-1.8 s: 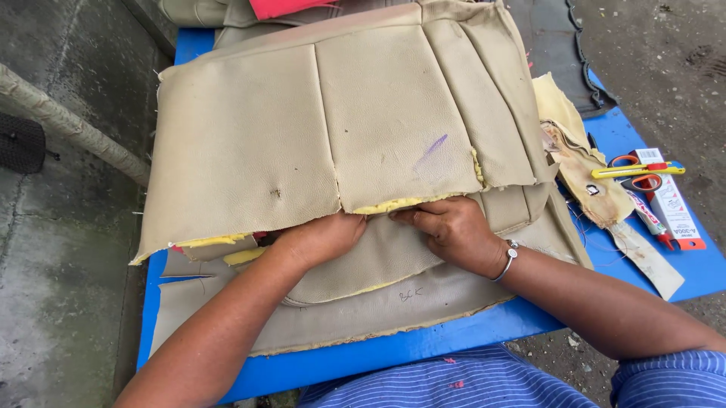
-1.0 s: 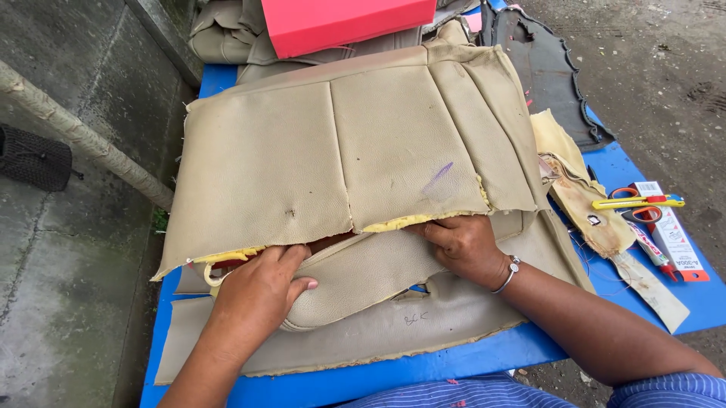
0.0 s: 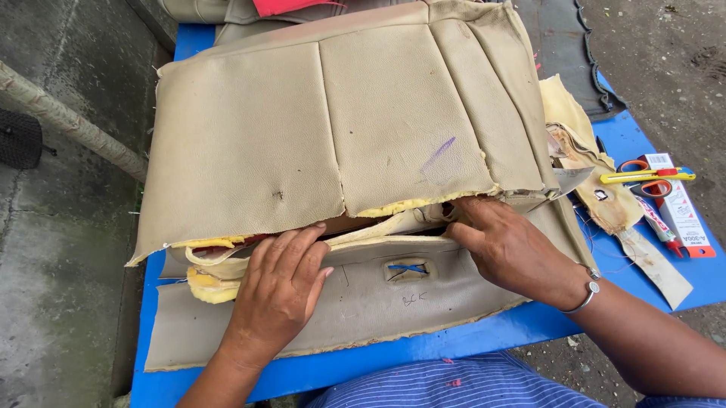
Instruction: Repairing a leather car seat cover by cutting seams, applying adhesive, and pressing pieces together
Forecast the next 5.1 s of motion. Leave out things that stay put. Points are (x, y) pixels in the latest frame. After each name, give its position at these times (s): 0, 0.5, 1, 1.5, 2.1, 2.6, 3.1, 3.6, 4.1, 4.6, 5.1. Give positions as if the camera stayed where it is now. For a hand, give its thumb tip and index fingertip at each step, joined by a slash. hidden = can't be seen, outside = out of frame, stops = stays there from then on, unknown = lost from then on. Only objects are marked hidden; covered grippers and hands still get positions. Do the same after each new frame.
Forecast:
beige leather side panel with foam backing: (374, 238) (381, 243) (391, 252) (386, 284) (404, 282) (416, 291) (421, 281) (368, 311) (348, 284) (364, 278) (385, 274)
left hand: (327, 264)/(325, 245) (352, 245)/(337, 262) (350, 227)/(351, 231) (341, 211)/(325, 211) (446, 260)/(456, 238) (459, 245)/(459, 248) (430, 276)/(428, 235) (280, 335)/(284, 339) (256, 342)/(274, 331) (299, 257)/(289, 261) (349, 230)/(353, 234)
right hand: (478, 236)/(454, 233) (432, 262)/(437, 246) (401, 293)/(404, 296) (437, 356)/(419, 355) (437, 320)/(408, 302) (484, 293)/(477, 287) (521, 318)/(498, 309) (317, 314)/(308, 291) (302, 250)/(271, 226) (433, 297)/(409, 301) (424, 318)/(410, 310)

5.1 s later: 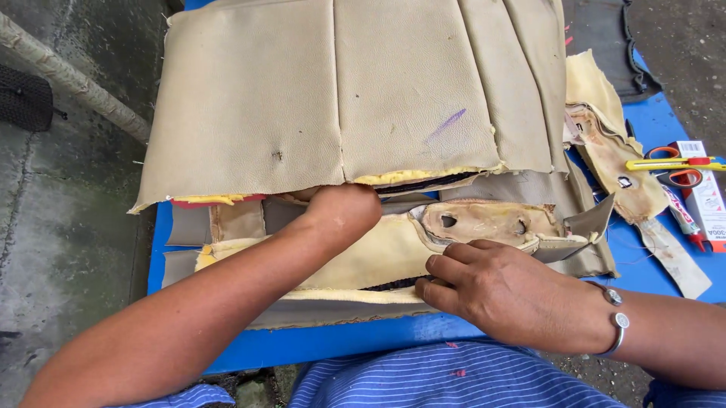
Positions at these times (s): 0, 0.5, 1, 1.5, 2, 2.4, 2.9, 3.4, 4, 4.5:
beige leather side panel with foam backing: (397, 255) (397, 224) (408, 232) (404, 240) (369, 256) (379, 256) (378, 239) (365, 231) (363, 225) (388, 216)
large beige leather seat cover: (357, 93) (352, 52) (357, 96) (362, 110) (362, 110) (362, 110) (360, 91) (354, 78) (347, 103) (347, 103)
red foam block: (210, 202) (280, 138) (226, 208) (226, 220) (226, 229) (226, 229) (234, 210) (224, 199) (206, 213) hidden
left hand: (361, 208)/(365, 213) (348, 164)/(351, 172) (351, 162)/(356, 177) (378, 247)/(344, 261) (282, 292)/(277, 261) (281, 283)/(274, 253) (276, 283)/(264, 253) (265, 262)/(251, 234) (244, 234)/(226, 220) (341, 239)/(328, 195)
right hand: (437, 302)/(423, 292) (444, 212)/(429, 203) (488, 212)/(469, 191) (474, 273)/(458, 228) (322, 247)/(350, 259) (314, 258)/(322, 256) (292, 219)/(298, 223) (290, 204)/(300, 216) (386, 229)/(353, 190) (457, 212)/(450, 201)

